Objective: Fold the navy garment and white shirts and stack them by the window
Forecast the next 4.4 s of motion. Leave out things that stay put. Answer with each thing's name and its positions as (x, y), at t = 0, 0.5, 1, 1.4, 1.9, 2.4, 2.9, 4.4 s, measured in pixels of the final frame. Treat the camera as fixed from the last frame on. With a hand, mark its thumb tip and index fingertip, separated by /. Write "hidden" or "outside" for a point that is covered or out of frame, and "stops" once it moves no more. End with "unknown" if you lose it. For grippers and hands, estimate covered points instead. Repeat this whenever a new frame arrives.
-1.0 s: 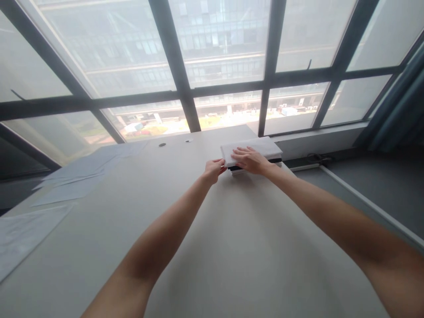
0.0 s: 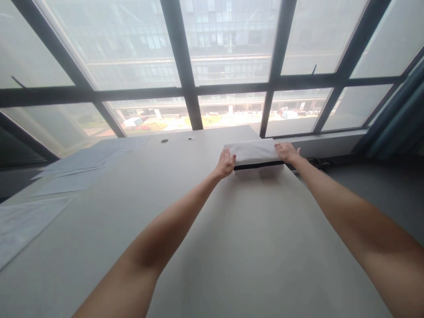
white collared shirt: (25, 225) (25, 225) (25, 225) (25, 225) (25, 225) (25, 225) (25, 225) (174, 213)
right hand: (274, 144)/(274, 147) (277, 149)/(276, 147) (273, 146)/(273, 141) (230, 197)/(229, 186) (200, 251)/(209, 227) (205, 249)/(211, 228) stops

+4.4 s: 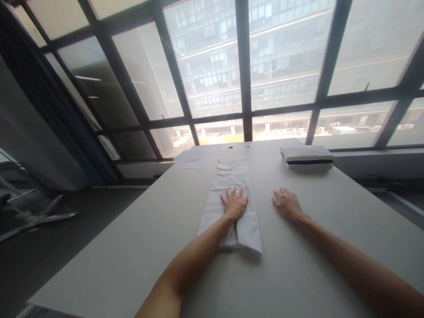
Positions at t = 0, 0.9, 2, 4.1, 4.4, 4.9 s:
white collared shirt: (231, 199) (236, 202) (251, 201) (247, 207) stops
left hand: (247, 199)/(242, 190) (233, 191)/(234, 188) (230, 191)/(233, 188) (222, 190)/(217, 185) (222, 191)/(217, 186) (228, 191)/(227, 185)
right hand: (275, 199)/(276, 193) (272, 195)/(271, 189) (279, 188)/(276, 185) (267, 201)/(270, 192) stops

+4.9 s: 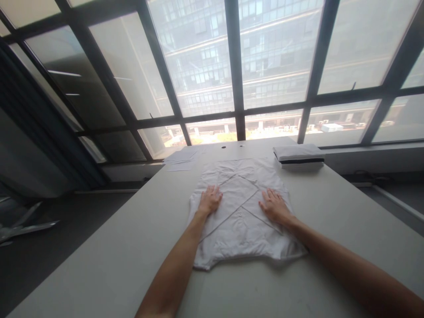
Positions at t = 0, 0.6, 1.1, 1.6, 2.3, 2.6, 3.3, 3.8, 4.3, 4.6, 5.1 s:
white collared shirt: (242, 207) (242, 206) (242, 206) (242, 207) (242, 207) (242, 207) (242, 206) (240, 207) (240, 206) (240, 207) (234, 208)
left hand: (221, 194)/(219, 187) (222, 195)/(220, 189) (222, 195)/(220, 189) (222, 195)/(220, 189) (223, 195)/(220, 189) (223, 196)/(220, 189) (223, 196)/(220, 189) (223, 196)/(220, 189) (223, 187)/(217, 178) (200, 193)/(198, 184) (138, 191)/(134, 180)

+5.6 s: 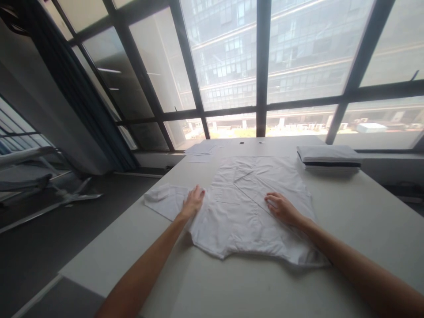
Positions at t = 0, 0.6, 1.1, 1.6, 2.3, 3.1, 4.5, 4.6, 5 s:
left hand: (203, 193)/(201, 188) (185, 199)/(182, 194) (239, 184)/(237, 180) (243, 181)/(242, 177) (272, 194)/(279, 194) (253, 185)/(256, 181) stops
right hand: (269, 205)/(264, 201) (270, 205)/(264, 200) (269, 205)/(264, 200) (269, 203)/(263, 199) (290, 181)/(279, 180) unknown

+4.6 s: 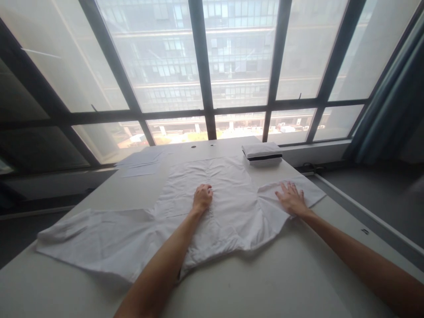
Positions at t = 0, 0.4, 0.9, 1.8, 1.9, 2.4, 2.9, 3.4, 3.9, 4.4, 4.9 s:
left hand: (210, 191)/(211, 188) (210, 191)/(212, 188) (211, 193)/(213, 188) (188, 206)/(194, 198) (178, 217)/(187, 207) (179, 215)/(181, 205) (195, 228)/(195, 229) (197, 229)/(192, 230) (202, 228)/(200, 233) (214, 260)/(221, 230) (214, 262)/(222, 234)
right hand: (277, 191)/(281, 184) (281, 189)/(284, 183) (244, 199)/(246, 189) (246, 201)/(248, 191) (246, 201)/(248, 191) (246, 195)/(247, 187) (232, 214)/(238, 220) (235, 230)/(235, 223) (229, 221)/(226, 223) (219, 239)/(215, 220) (219, 244)/(214, 221)

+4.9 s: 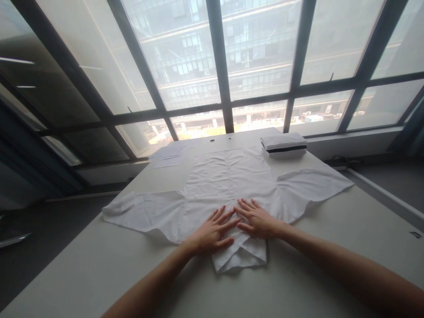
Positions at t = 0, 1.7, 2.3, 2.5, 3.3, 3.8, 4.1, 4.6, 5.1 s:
left hand: (233, 243)/(241, 220) (212, 199)/(219, 197) (212, 200)/(219, 197) (213, 200)/(219, 196) (215, 200)/(218, 195) (214, 200)/(217, 195) (215, 200)/(218, 194) (213, 200)/(218, 195) (218, 205)/(228, 203)

